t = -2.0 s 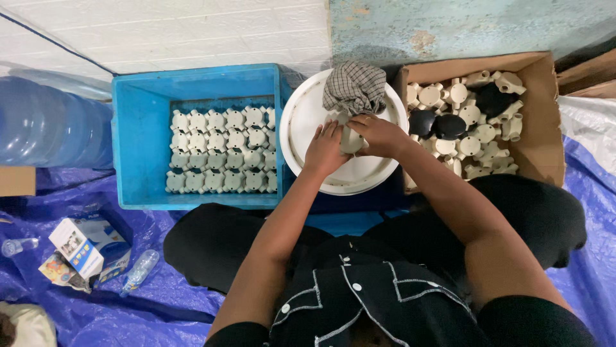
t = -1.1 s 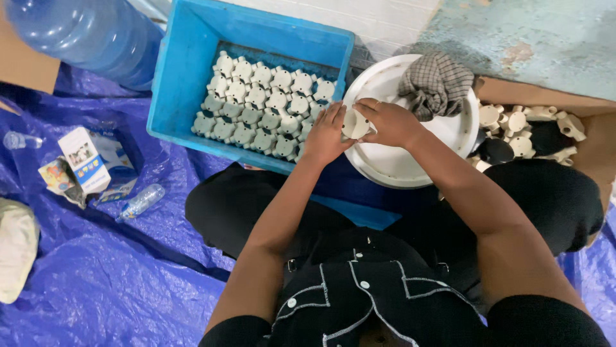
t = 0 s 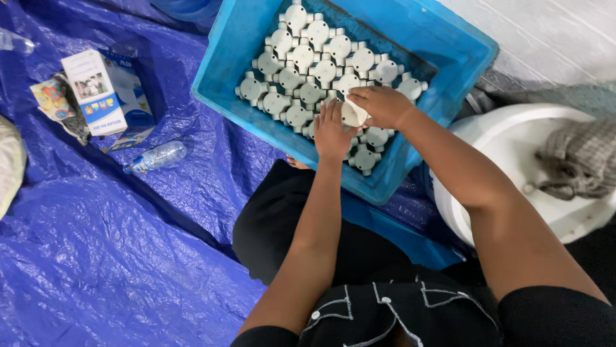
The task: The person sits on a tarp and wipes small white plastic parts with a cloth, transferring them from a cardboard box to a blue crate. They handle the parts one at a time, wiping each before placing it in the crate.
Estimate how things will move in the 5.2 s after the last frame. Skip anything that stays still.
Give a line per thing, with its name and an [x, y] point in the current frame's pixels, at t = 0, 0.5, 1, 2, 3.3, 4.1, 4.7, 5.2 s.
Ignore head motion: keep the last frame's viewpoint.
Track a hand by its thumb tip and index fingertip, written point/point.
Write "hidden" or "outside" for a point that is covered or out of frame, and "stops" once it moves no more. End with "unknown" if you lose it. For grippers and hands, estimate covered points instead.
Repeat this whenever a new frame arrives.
white round plastic junction box: [353, 113] [339, 100] [334, 106] stops
left hand: [358, 128]/[340, 103] [342, 112]/[327, 92] [339, 120]/[322, 102] [339, 114]/[319, 100] [370, 109]/[353, 87] [481, 180]/[503, 147] [498, 234]/[522, 208] [488, 229]/[509, 203]
right hand: [365, 125]/[349, 98] [351, 106]/[334, 87] [347, 106]/[327, 94] [345, 104]/[325, 96] [374, 104]/[353, 86] [497, 188]/[513, 148] [507, 241]/[532, 211] [504, 241]/[527, 214]

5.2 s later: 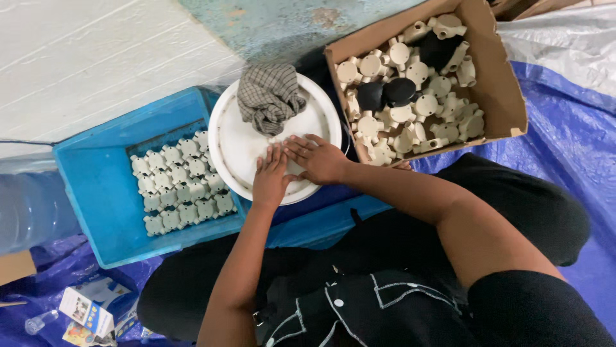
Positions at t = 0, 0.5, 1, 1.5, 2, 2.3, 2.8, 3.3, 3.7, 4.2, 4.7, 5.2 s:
white round plastic junction box: hidden hidden hidden [371, 126] [371, 126] [371, 126] [371, 126] [380, 130] [385, 127] [409, 110] [363, 120] [298, 160]
left hand: [296, 178]/[285, 152] [325, 163]/[310, 134] [403, 129]/[399, 98] [379, 152]/[373, 122] [356, 161]/[355, 137] [373, 154]/[372, 130] [384, 144]/[384, 120] [378, 140]/[382, 114] [384, 137]/[385, 111] [408, 125]/[407, 91] [370, 138]/[354, 100] [303, 176]/[286, 147]
right hand: [298, 178]/[286, 151] [329, 164]/[312, 133] [408, 127]/[405, 93] [390, 150]/[379, 119] [379, 161]/[368, 129] [383, 156]/[374, 125] [394, 148]/[390, 115] [392, 138]/[390, 113] [397, 134]/[395, 109] [419, 120]/[420, 88] [377, 136]/[364, 99] [310, 176]/[293, 143]

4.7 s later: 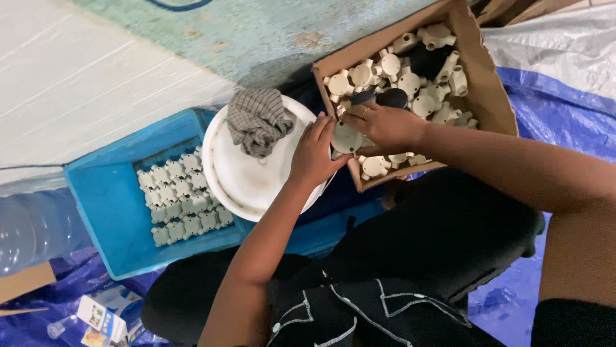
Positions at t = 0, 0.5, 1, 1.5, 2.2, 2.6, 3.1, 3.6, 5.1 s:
white round plastic junction box: [346, 137] [288, 174] [275, 172] [275, 171] [266, 169] [268, 165] [266, 162] [265, 163] [261, 166]
left hand: [352, 155]/[336, 120] [291, 190]/[275, 162] [278, 191]/[261, 162] [277, 189]/[258, 161] [266, 181]/[249, 155] [271, 179]/[251, 154] [263, 179]/[251, 153] [264, 182]/[251, 154] [260, 184]/[249, 156]
right hand: [359, 153]/[345, 119] [298, 189]/[281, 159] [276, 166]/[265, 157] [261, 144]/[260, 141] [266, 199]/[255, 182] [264, 184]/[257, 166] [266, 195]/[264, 181] [267, 202]/[260, 177] [258, 195]/[259, 179]

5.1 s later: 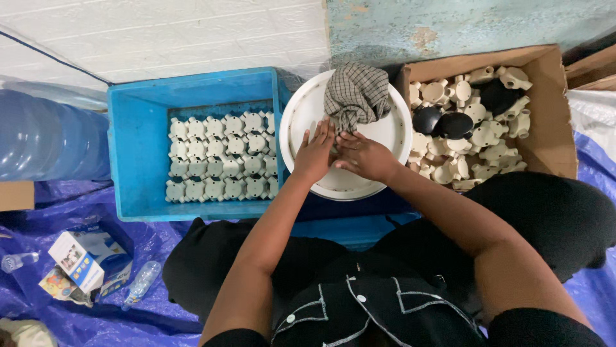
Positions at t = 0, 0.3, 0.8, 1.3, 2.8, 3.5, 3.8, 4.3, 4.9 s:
right hand: [335, 164]/[338, 149] [344, 151]/[346, 132] [344, 149]/[347, 137] [346, 152]/[354, 148] [346, 156]/[348, 139] [344, 154]/[345, 142] [341, 148]/[341, 135] [337, 157]/[339, 146] [338, 161]/[340, 145]

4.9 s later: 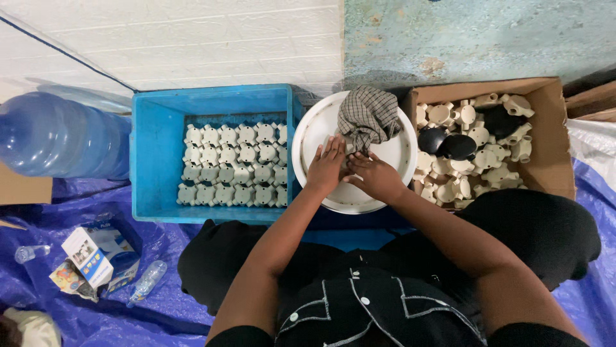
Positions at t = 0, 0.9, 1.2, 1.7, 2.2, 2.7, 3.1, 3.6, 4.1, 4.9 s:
left hand: [342, 174]/[343, 141] [349, 170]/[339, 146] [346, 182]/[338, 147] [345, 168]/[339, 145] [353, 172]/[339, 145] [347, 165]/[340, 143] [345, 166]/[344, 143] [344, 167]/[345, 141] [355, 169]/[345, 140] [355, 179]/[341, 145]
right hand: [345, 178]/[348, 163] [350, 175]/[351, 153] [340, 183]/[344, 161] [340, 176]/[342, 155] [337, 177]/[348, 170] [346, 165]/[351, 144] [353, 164]/[355, 151] [351, 167]/[351, 152] [351, 171]/[352, 154] [351, 177]/[352, 156]

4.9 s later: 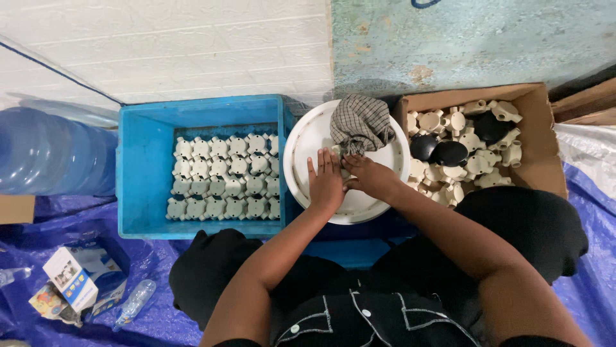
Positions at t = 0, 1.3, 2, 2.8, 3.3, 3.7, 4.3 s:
left hand: [347, 188]/[332, 154] [339, 181]/[337, 150] [341, 181]/[336, 150] [341, 176]/[335, 151] [352, 186]/[334, 157] [342, 176]/[334, 153] [345, 169]/[336, 151]
right hand: [344, 186]/[344, 165] [345, 192]/[346, 172] [339, 180]/[340, 160] [343, 182]/[343, 165] [340, 171]/[338, 158] [340, 177]/[343, 171] [340, 168]/[341, 157]

